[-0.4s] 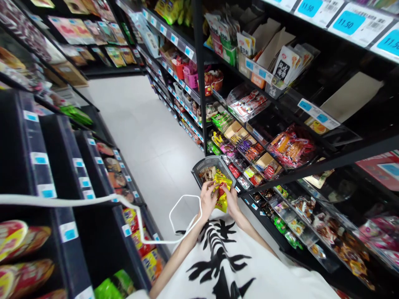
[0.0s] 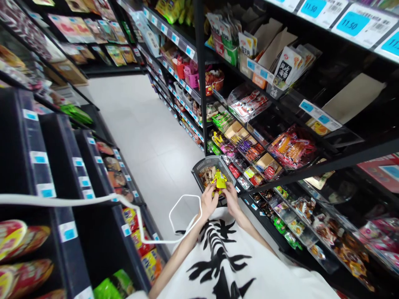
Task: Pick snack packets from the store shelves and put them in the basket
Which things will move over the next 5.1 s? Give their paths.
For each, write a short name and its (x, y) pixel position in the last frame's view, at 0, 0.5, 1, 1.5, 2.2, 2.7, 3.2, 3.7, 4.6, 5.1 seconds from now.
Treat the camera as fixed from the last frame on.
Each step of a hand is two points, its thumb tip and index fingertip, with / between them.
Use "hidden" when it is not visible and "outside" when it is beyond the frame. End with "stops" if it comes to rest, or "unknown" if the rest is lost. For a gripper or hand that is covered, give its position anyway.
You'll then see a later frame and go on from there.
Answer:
yellow snack packet: (219, 181) (218, 195) (219, 198) stops
left hand: (217, 192)/(220, 185) (218, 188)/(219, 185) (219, 189)/(219, 185) (214, 185)/(216, 184) (217, 187)/(217, 186) (219, 187)/(218, 187) (223, 189)/(221, 187) (222, 190)/(220, 188) (221, 190)/(219, 187) (221, 192)/(220, 193)

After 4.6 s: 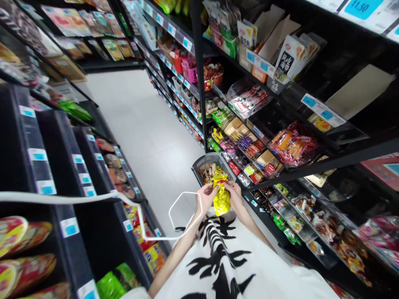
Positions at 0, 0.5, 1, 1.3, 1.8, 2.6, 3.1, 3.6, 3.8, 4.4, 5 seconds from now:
right hand: (224, 184)/(226, 183) (223, 186)/(224, 183) (219, 190)/(222, 180) (218, 190)/(221, 180) (218, 190)/(221, 182) (220, 188)/(222, 182) (221, 190)/(225, 183) (219, 189)/(225, 184) (219, 189)/(225, 183) (225, 186)/(228, 182) (227, 186)/(228, 183)

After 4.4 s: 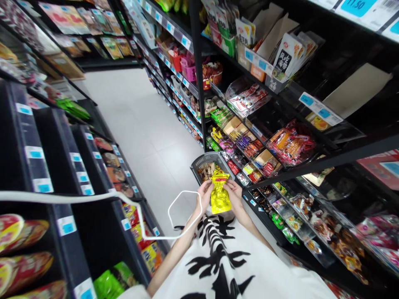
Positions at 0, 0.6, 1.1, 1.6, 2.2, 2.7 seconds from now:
yellow snack packet: (220, 194) (221, 194) (222, 192) (221, 193) (225, 188) (229, 189)
left hand: (214, 184)/(215, 182) (215, 185)/(215, 184) (215, 185)/(217, 184) (217, 186)/(218, 184) (226, 195)/(217, 176) (232, 204)/(229, 184)
right hand: (223, 185)/(226, 181) (225, 184)/(226, 181) (226, 185)/(227, 179) (225, 184)/(227, 179) (227, 183)/(231, 182) (232, 184)/(233, 185)

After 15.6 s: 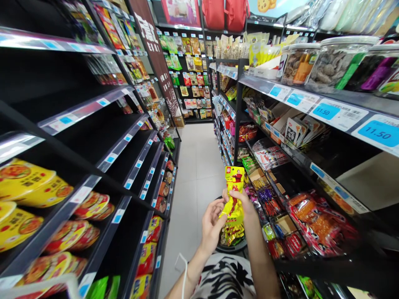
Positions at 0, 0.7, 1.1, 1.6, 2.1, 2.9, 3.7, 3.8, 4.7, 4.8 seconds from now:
yellow snack packet with red print: (234, 195) (224, 198) (219, 198) (220, 196) (228, 194) (229, 198) (226, 195) (229, 196) (234, 192) (235, 193)
left hand: (226, 213)/(222, 201) (218, 202)/(218, 202) (212, 201)/(213, 202) (212, 199)/(213, 198) (221, 202)/(220, 199) (225, 203)/(222, 202) (221, 199)/(220, 199) (223, 200)/(221, 199) (224, 201)/(211, 191) (225, 202)/(214, 192)
right hand: (230, 190)/(229, 197) (214, 208)/(214, 202) (211, 211)/(210, 201) (212, 203)/(211, 195) (225, 192)/(222, 191) (226, 191)/(222, 192) (222, 194)/(220, 193) (223, 194)/(222, 194) (237, 188)/(240, 179) (239, 189)/(242, 177)

